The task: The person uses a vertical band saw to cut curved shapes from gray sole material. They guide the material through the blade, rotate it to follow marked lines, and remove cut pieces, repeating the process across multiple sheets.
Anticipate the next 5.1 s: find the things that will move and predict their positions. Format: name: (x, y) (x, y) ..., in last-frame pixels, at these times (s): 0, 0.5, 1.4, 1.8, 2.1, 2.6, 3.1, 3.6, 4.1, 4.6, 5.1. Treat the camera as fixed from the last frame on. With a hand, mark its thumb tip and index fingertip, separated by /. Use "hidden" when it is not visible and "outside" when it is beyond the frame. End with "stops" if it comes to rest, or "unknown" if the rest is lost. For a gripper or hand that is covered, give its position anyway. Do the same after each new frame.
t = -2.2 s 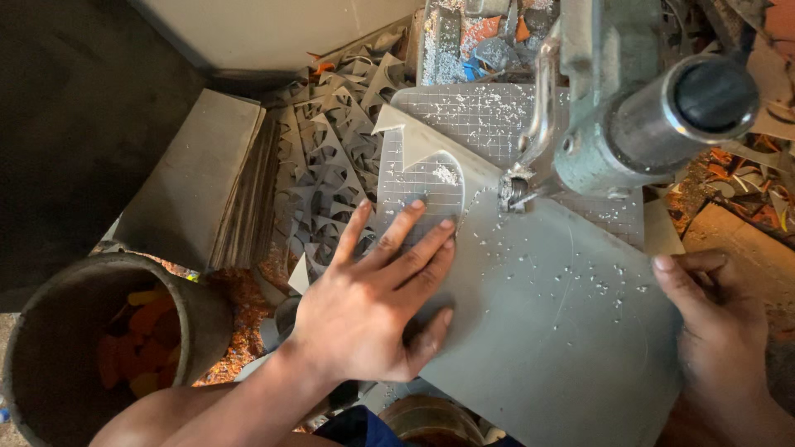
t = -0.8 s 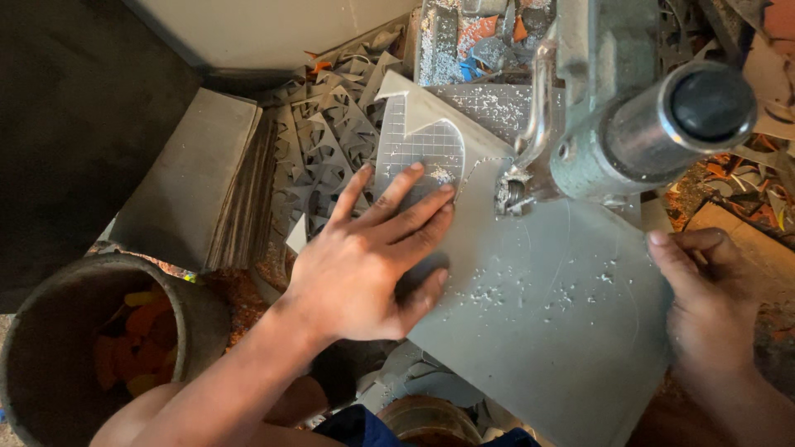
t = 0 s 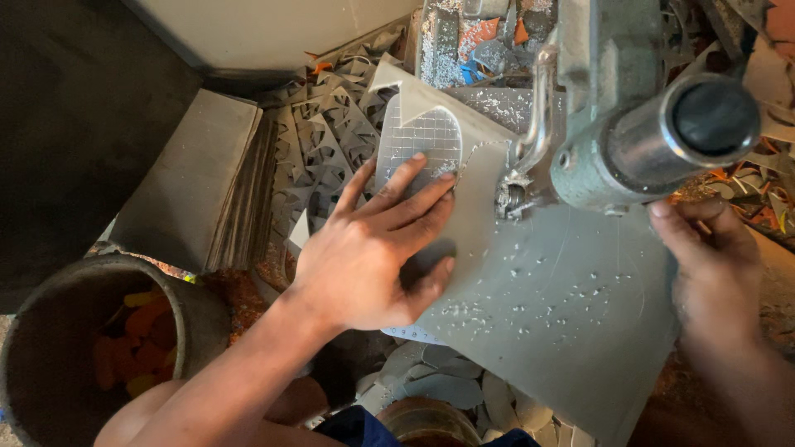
gray sheet of sole material: (537, 261) (535, 245) (518, 242) (517, 234) (516, 228) (515, 217) (513, 202) (511, 194) (505, 180) (490, 159) (478, 144)
left hand: (439, 264)/(444, 204) (467, 269)/(442, 205) (412, 291)/(422, 252) (436, 305)/(431, 257) (436, 297)/(437, 252) (429, 289)/(436, 246) (422, 272)/(434, 231) (426, 262)/(436, 220) (434, 264)/(437, 218) (465, 283)/(438, 218) (474, 271)/(439, 211)
right hand: (663, 212)/(672, 225) (662, 170)/(664, 154) (559, 297)/(599, 212) (573, 270)/(600, 204) (580, 244)/(595, 190) (583, 227)/(592, 191) (587, 221)/(599, 197) (592, 204)/(604, 202) (607, 179)/(611, 183) (604, 148)/(619, 144) (539, 133)/(555, 114)

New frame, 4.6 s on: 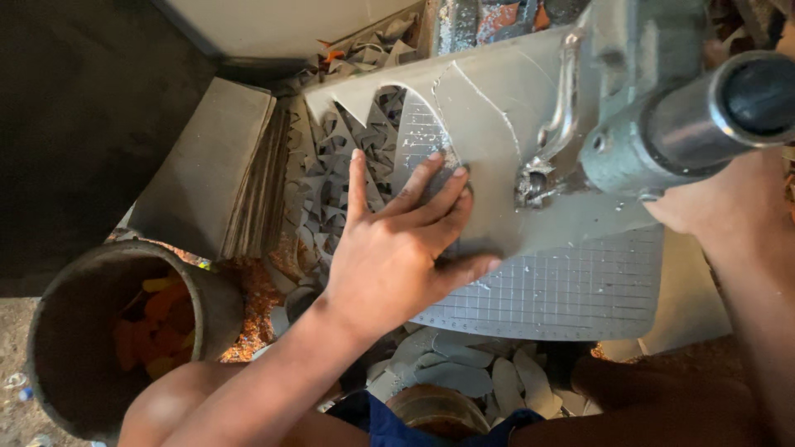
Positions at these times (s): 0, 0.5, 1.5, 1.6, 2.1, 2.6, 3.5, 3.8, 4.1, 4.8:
gray sheet of sole material: (515, 147) (504, 131) (514, 112) (512, 112) (486, 107) (461, 109) (428, 154) (403, 187) (398, 192) (391, 189)
left hand: (492, 268)/(464, 203) (501, 256)/(467, 197) (470, 212)/(477, 153) (477, 216)/(482, 155) (470, 208)/(474, 139) (470, 218)/(486, 137) (496, 231)/(469, 149) (469, 284)/(441, 220) (460, 316)/(449, 260) (460, 302)/(454, 248)
right hand: (630, 137)/(645, 134) (563, 122)/(581, 103) (589, 208)/(614, 166) (583, 202)/(607, 164) (588, 162)/(606, 124) (570, 108)/(591, 77) (536, 321)/(570, 260) (586, 304)/(576, 270) (621, 290)/(593, 247) (608, 261)/(590, 227)

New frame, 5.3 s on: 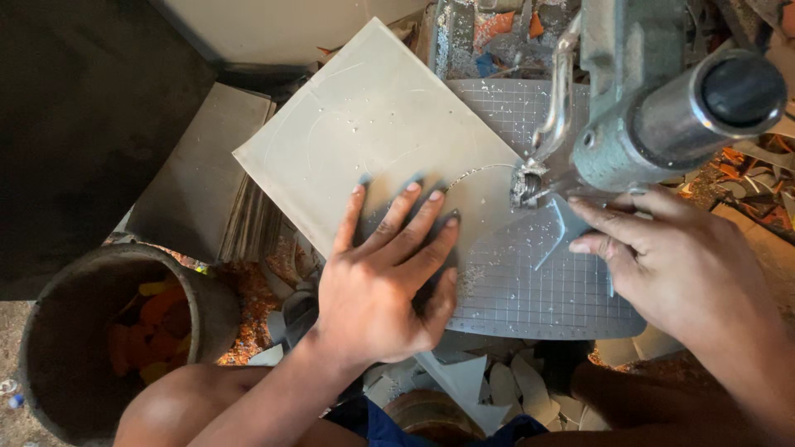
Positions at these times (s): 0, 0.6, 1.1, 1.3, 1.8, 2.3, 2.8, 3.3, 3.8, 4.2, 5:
gray sheet of sole material: (391, 168) (393, 157) (409, 93) (411, 79) (513, 165) (570, 188) stops
gray oval sole cutout: hidden hidden (462, 146) (455, 83) (483, 370) hidden hidden hidden hidden hidden hidden
left hand: (443, 272)/(450, 224) (446, 258)/(452, 209) (469, 168)/(455, 94) (412, 141)/(415, 104) (473, 392)/(449, 382) (505, 311)/(507, 271) (480, 285)/(464, 265) (485, 297)/(459, 274) (477, 298)/(452, 276) (481, 295)/(451, 271) (480, 286)/(448, 260)
right hand: (599, 246)/(582, 215) (592, 235)/(576, 208) (580, 199)/(576, 194) (574, 203)/(576, 189) (543, 359)/(556, 318) (604, 264)/(621, 180) (563, 302)/(583, 213) (553, 308)/(574, 223) (550, 315)/(572, 230) (557, 313)/(577, 230) (550, 308)/(574, 223)

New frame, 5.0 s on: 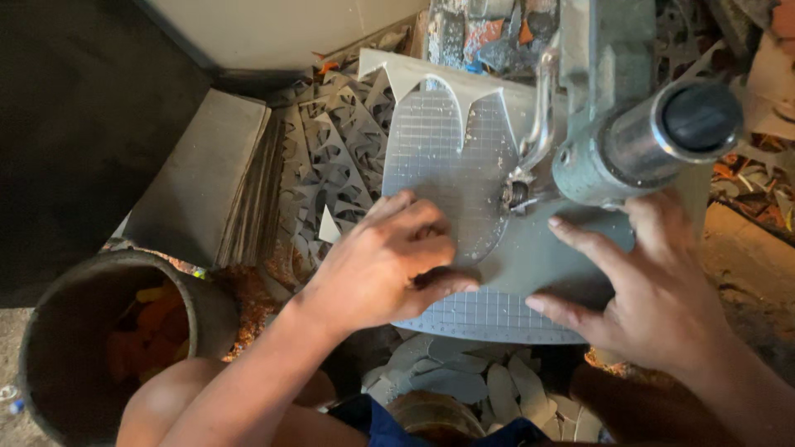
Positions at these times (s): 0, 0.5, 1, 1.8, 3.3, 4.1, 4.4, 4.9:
gray sheet of sole material: (559, 199) (555, 195) (558, 178) (556, 149) (598, 215) (603, 230) (588, 238) (552, 305)
left hand: (466, 293)/(435, 267) (479, 293)/(441, 264) (482, 281)/(444, 250) (484, 250)/(449, 221) (475, 188)/(479, 146) (480, 165)/(484, 114) (484, 151)/(480, 97) (460, 342)/(442, 283)
right hand: (538, 313)/(560, 229) (550, 304)/(560, 221) (555, 288)/(569, 205) (553, 255)/(579, 190) (531, 290)/(587, 223) (550, 286)/(565, 207) (552, 272)/(572, 182) (556, 351)/(573, 280)

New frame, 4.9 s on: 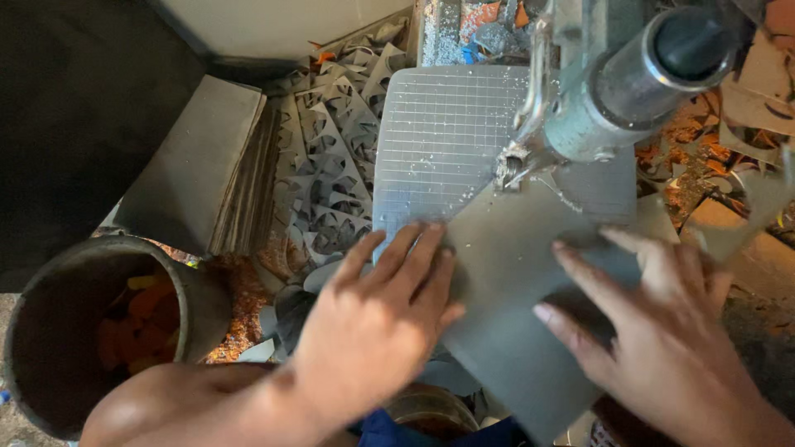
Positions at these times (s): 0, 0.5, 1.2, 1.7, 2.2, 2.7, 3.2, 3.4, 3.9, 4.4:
gray sheet of sole material: (547, 279) (504, 281) (506, 269) (509, 261) (513, 251) (517, 237) (519, 221) (521, 214) (517, 203) (512, 188)
left hand: (455, 313)/(438, 255) (466, 361)/(459, 305) (472, 340)/(471, 277) (476, 335)/(479, 266) (479, 324)/(481, 252) (484, 312)/(485, 238) (480, 296)/(485, 219) (477, 287)/(483, 209) (502, 337)/(468, 182) (488, 293)/(468, 148)
right hand: (550, 329)/(568, 259) (520, 381)/(529, 297) (527, 321)/(539, 260) (537, 306)/(543, 248) (544, 286)/(553, 238) (545, 272)/(557, 228) (549, 254)/(557, 215) (550, 248)/(558, 211) (564, 253)/(549, 207) (562, 233)/(550, 193)

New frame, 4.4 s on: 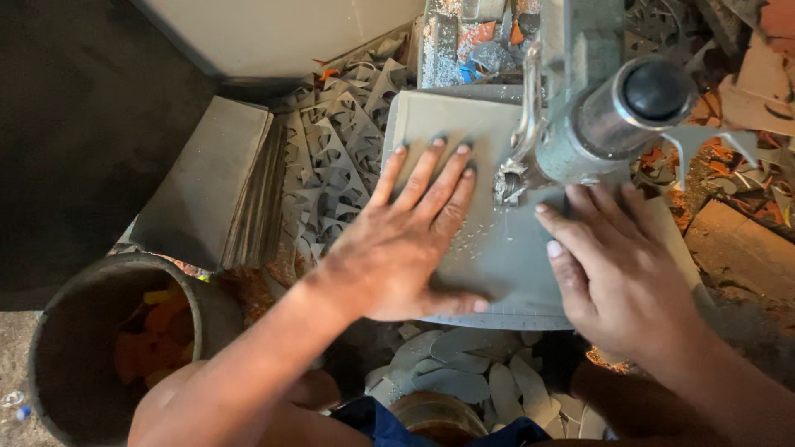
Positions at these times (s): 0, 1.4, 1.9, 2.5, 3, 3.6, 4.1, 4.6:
gray sheet of sole material: (507, 205) (513, 170) (510, 152) (517, 139) (529, 151) (527, 157) (560, 166) (581, 184)
left hand: (487, 307)/(464, 167) (477, 266)/(482, 134) (472, 255)/(485, 126) (470, 227)/(475, 123) (472, 222)/(446, 144) (491, 267)/(461, 184) (488, 237)/(474, 162) (566, 422)/(545, 344)
right hand: (557, 248)/(545, 209) (565, 211)/(559, 189) (567, 206)/(568, 189) (557, 203)/(577, 152) (566, 258)/(558, 165) (551, 265)/(549, 173) (542, 261)/(560, 200) (529, 264)/(566, 185)

